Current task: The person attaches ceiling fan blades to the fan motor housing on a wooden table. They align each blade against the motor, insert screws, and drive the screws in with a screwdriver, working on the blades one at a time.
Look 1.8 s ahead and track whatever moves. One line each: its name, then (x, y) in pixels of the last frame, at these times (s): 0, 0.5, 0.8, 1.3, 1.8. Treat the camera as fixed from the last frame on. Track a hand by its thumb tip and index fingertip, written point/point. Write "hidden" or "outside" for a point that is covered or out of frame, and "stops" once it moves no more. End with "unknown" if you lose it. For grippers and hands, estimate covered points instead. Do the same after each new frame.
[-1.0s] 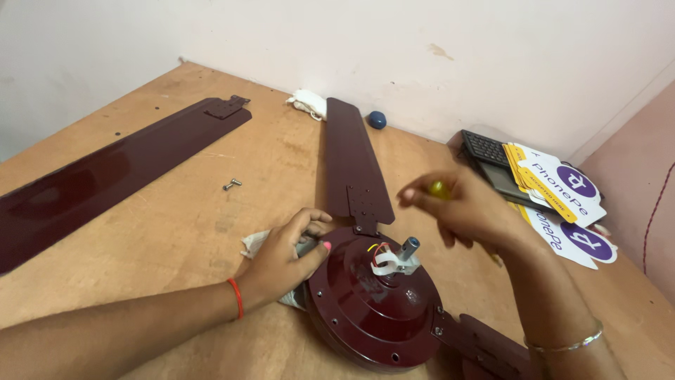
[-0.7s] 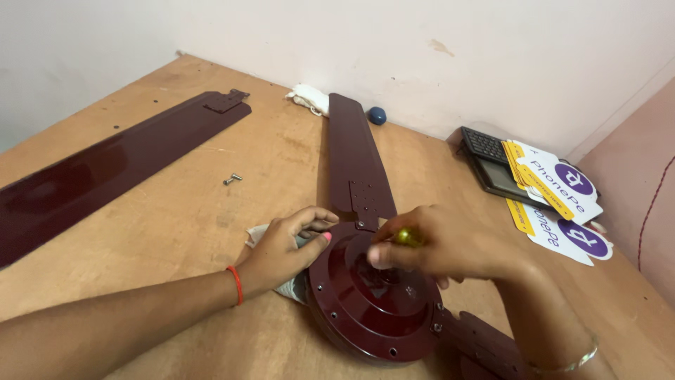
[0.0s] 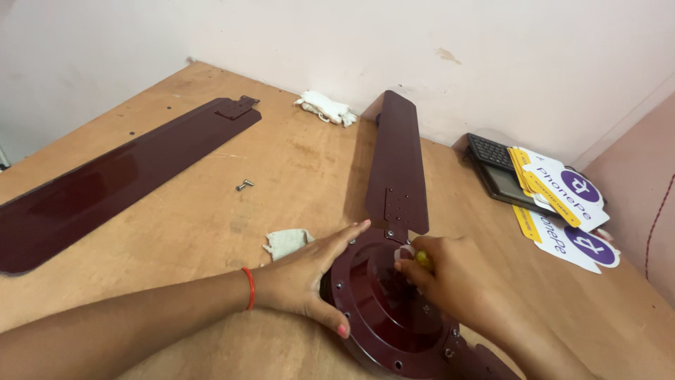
yellow-handled screwdriver: (422, 259) (413, 256) stops
left hand: (344, 336)/(363, 223) (337, 331)/(365, 240) (331, 326)/(366, 242) (332, 320)/(368, 243) (336, 301)/(377, 243)

